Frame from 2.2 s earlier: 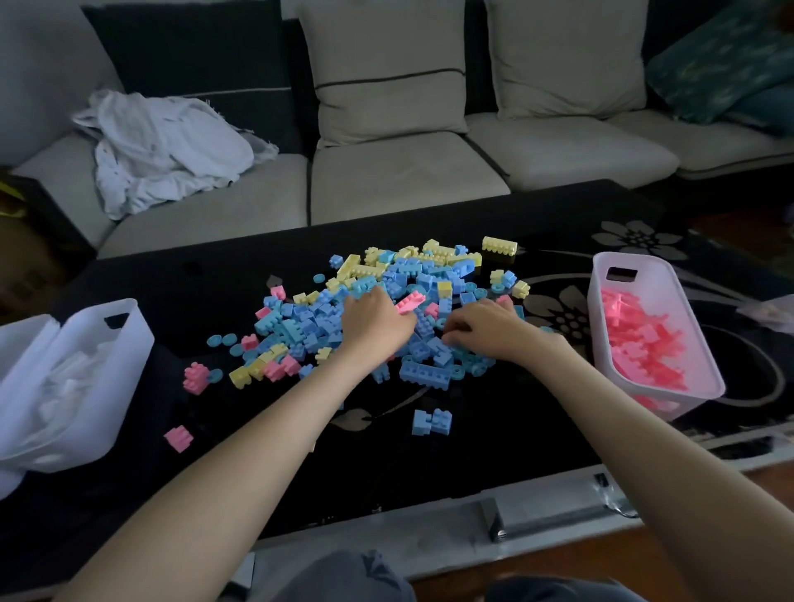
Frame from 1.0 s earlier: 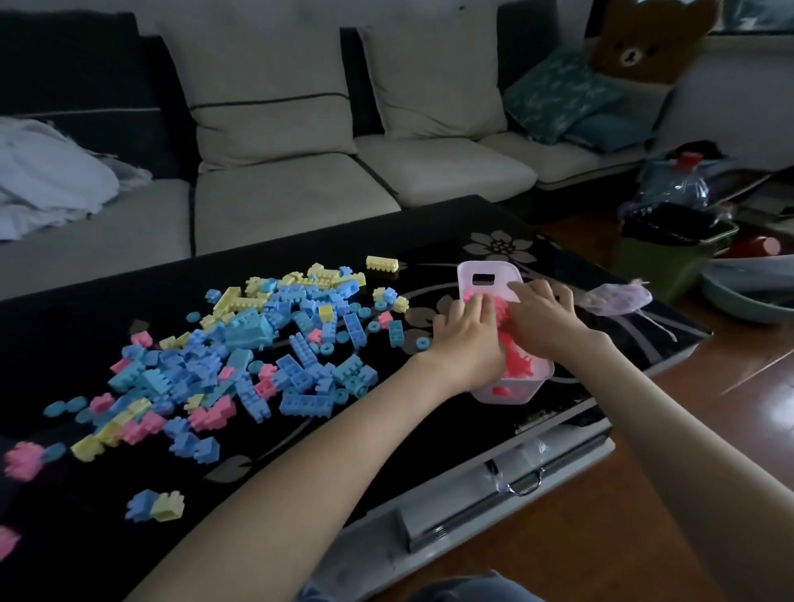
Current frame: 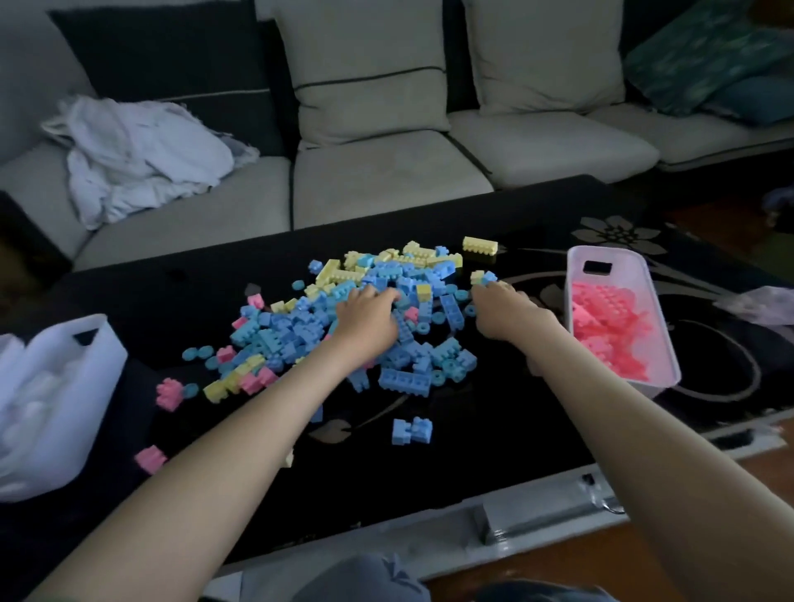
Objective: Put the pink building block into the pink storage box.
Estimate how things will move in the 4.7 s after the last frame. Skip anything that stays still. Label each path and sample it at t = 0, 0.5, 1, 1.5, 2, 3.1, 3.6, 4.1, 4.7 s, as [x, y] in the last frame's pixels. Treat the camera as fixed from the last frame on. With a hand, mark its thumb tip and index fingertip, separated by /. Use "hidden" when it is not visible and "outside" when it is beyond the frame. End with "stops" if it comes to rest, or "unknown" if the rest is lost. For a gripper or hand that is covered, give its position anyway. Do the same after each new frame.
small pink block: [486, 305] [488, 305] [491, 305] [639, 325] hidden hidden hidden hidden hidden
knobbly pink block: [169, 393] [169, 393] [169, 393] [169, 393] [169, 393] [168, 390] [194, 362] [458, 284] [606, 291]
wide pink block: [316, 377] [316, 377] [316, 377] [316, 377] [316, 377] [297, 384] [292, 358] [523, 300] [644, 301]
left hand: [390, 312]/[399, 295] [413, 316]/[417, 311] [427, 302]/[432, 294] [619, 325]/[604, 308] [499, 320]/[513, 317] [173, 394]/[154, 365] [194, 358]/[192, 358] [470, 280]/[460, 282] [608, 299]/[592, 297]
right hand: [486, 307]/[478, 296] [477, 316]/[470, 313] [490, 297]/[481, 295] [615, 331]/[604, 326] [528, 293]/[524, 280] [280, 390]/[292, 385] [274, 366]/[287, 362] [509, 306]/[515, 303] [637, 307]/[643, 296]

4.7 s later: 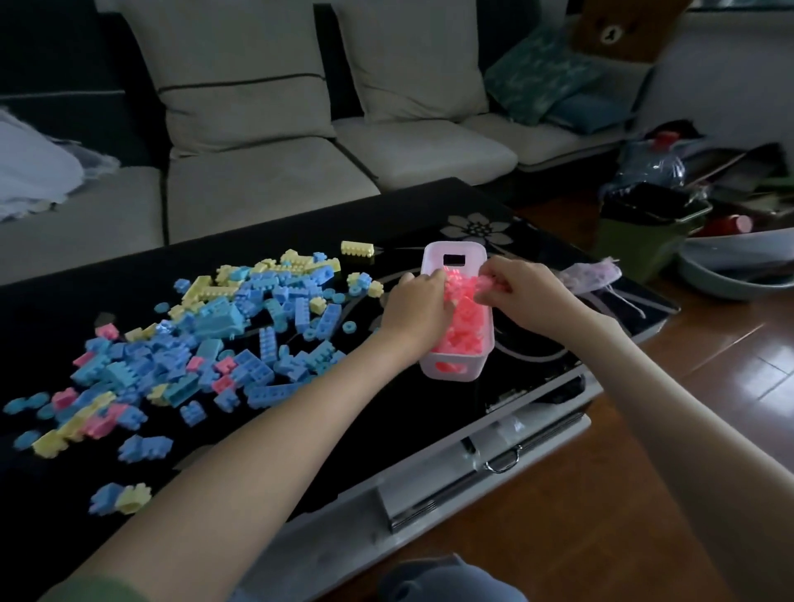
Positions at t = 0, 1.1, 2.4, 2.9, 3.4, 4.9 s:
white box for pink blocks: [457, 313] [457, 313] [457, 313] [457, 313] [457, 313] [426, 322]
pair of pink blocks: [104, 421] hidden [69, 431] hidden hidden hidden
small pink block: [225, 366] [221, 366] [188, 391] [190, 397] [230, 354] hidden
left hand: [452, 288]/[443, 287] [115, 403]/[114, 384] [78, 425]/[55, 438] [91, 415]/[99, 405] [109, 399]/[105, 398] [396, 322]/[397, 295]
right hand: [475, 292]/[480, 281] [200, 387]/[196, 360] [159, 409]/[175, 387] [186, 401]/[175, 401] [217, 358]/[225, 358] [435, 295]/[439, 264]

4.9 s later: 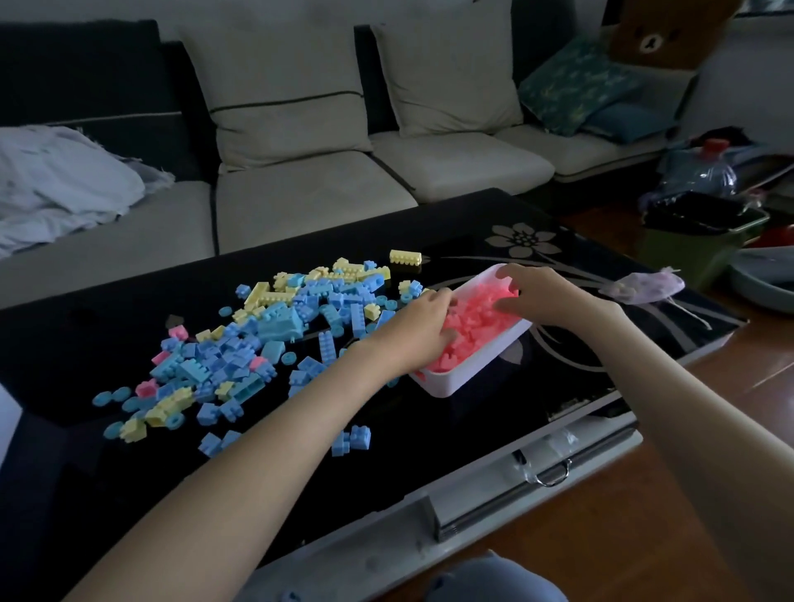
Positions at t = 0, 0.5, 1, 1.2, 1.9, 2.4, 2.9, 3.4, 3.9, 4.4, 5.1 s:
white box for pink blocks: [474, 330] [491, 337] [491, 337] [491, 337] [491, 337] [491, 337] [491, 337] [491, 337] [491, 337] [487, 331] [251, 292]
small pink block: [177, 333] [177, 333] [177, 333] [177, 333] [177, 333] [188, 339] [214, 307] hidden hidden hidden hidden
small pink block: [146, 389] [146, 389] [153, 382] [152, 387] [142, 372] hidden hidden hidden hidden hidden hidden
small pink block: [160, 357] [160, 357] [160, 357] [160, 357] [160, 357] [160, 348] [161, 338] [417, 304] hidden hidden hidden
left hand: [458, 329]/[457, 302] [382, 303]/[395, 302] [140, 397]/[155, 377] [114, 406]/[139, 391] [143, 375]/[130, 368] [168, 350]/[161, 356] [158, 328]/[150, 331] [413, 310]/[417, 316] [469, 328]/[476, 310] [404, 326]/[403, 332] [133, 344]/[144, 349]
right hand: [492, 303]/[494, 273] [406, 319]/[399, 284] [243, 364]/[240, 363] [242, 369]/[239, 363] [174, 317]/[162, 304] [178, 331]/[182, 326] [204, 306]/[198, 301] [452, 282]/[454, 288] [503, 307]/[478, 302] [464, 289]/[443, 291] [225, 290]/[275, 229]

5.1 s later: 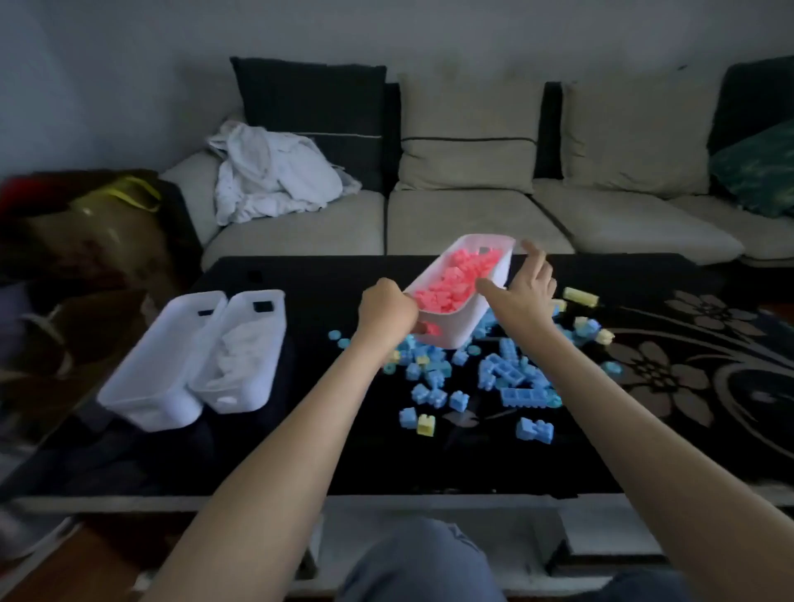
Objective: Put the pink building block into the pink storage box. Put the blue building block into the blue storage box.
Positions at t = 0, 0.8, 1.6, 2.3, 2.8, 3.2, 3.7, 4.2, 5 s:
white box for pink blocks: [457, 289] [299, 338] [279, 345] stops
white box for blue blocks: [161, 357] [161, 357] [122, 364] [83, 343] [237, 260] [471, 277] [679, 354] [699, 379] [704, 380]
long blue block: [527, 397] [527, 397] [527, 397] [527, 397] [527, 397] [527, 397] [527, 397] [527, 397] [524, 357]
left hand: [403, 301]/[403, 307] [231, 347]/[238, 361] [140, 372]/[144, 377] [91, 331]/[78, 315] [271, 294]/[275, 283] [513, 330]/[513, 320] [640, 360]/[637, 378] [638, 356]/[640, 374] [416, 372]/[430, 369]
right hand: [480, 281]/[523, 245] [303, 367]/[288, 364] [288, 349]/[291, 357] [251, 331]/[248, 310] [268, 264]/[243, 288] [500, 291]/[477, 314] [711, 358]/[697, 368] [726, 375]/[751, 357] [487, 397]/[477, 374]

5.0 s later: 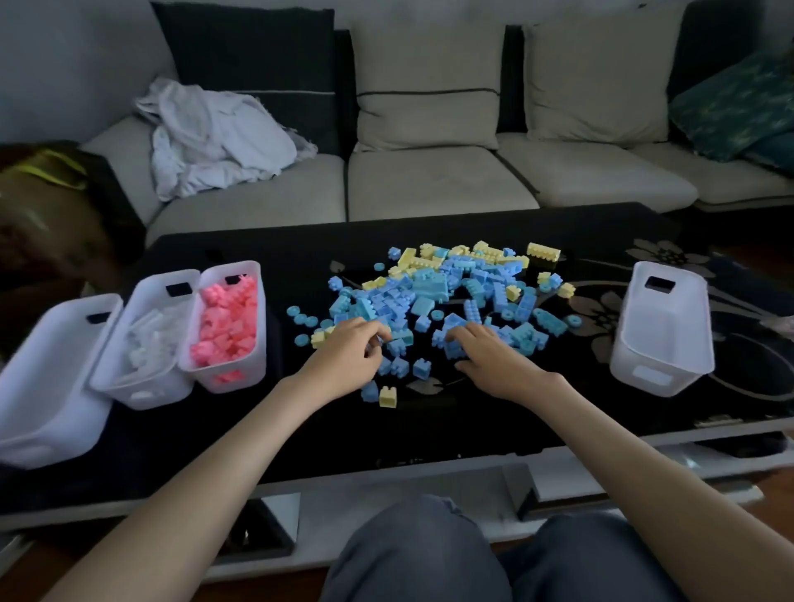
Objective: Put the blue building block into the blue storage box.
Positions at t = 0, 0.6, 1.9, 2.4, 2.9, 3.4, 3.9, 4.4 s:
long blue block: [485, 318] [484, 289] [636, 285] [645, 326] stops
blue block: hidden hidden hidden hidden hidden [475, 300] [464, 303] [459, 296]
blue block: hidden hidden [557, 292] [557, 292] [557, 292] [557, 292] [557, 292] [529, 253]
left hand: [377, 343]/[392, 338] [351, 288]/[353, 266] [470, 324]/[467, 328] [477, 311]/[476, 314] [454, 318]/[468, 314] [464, 299]/[471, 287] [473, 285]/[473, 287] [463, 273]/[459, 280]
right hand: [452, 361]/[441, 339] [473, 297]/[474, 281] [640, 290]/[649, 283] [673, 293]/[671, 279] [586, 288]/[572, 277] [526, 303]/[519, 292] [528, 310]/[530, 310] [482, 298]/[494, 274]

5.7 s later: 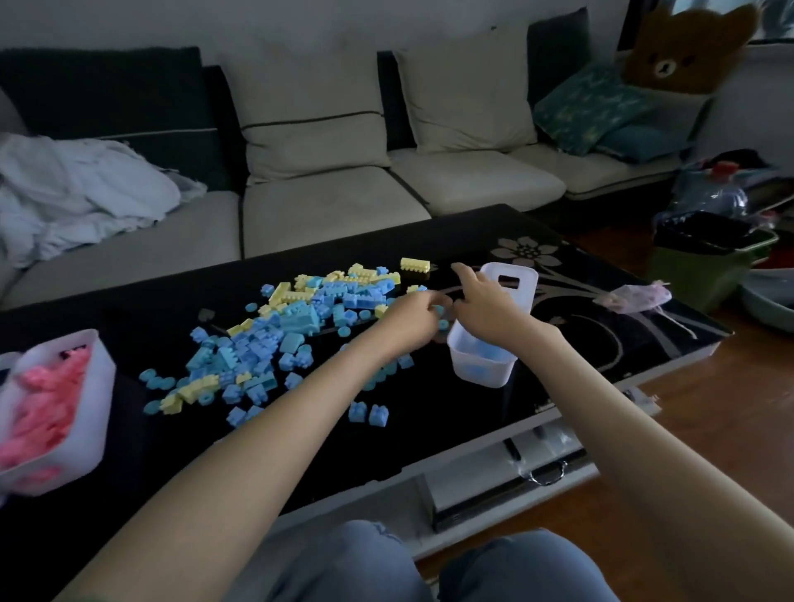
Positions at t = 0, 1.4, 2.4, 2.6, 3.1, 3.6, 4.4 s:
white box for blue blocks: [493, 325] [493, 325] [493, 325] [493, 325] [493, 329] [447, 357] [468, 362]
pair of small blue blocks: [368, 413] [259, 416] [456, 286] [501, 289] hidden hidden hidden
handful of small blue blocks: [246, 415] [193, 435] [404, 312] hidden hidden hidden hidden
left hand: [435, 305]/[455, 310] [234, 434]/[239, 391] [426, 313]/[411, 311] [486, 301]/[470, 291] [461, 334]/[475, 312] [396, 329]/[435, 326] [338, 347]/[360, 291]
right hand: [452, 296]/[454, 263] [246, 430]/[256, 407] [445, 285]/[454, 285] [497, 297]/[500, 291] [486, 307]/[487, 309] [433, 350]/[435, 347] [387, 306]/[387, 290]

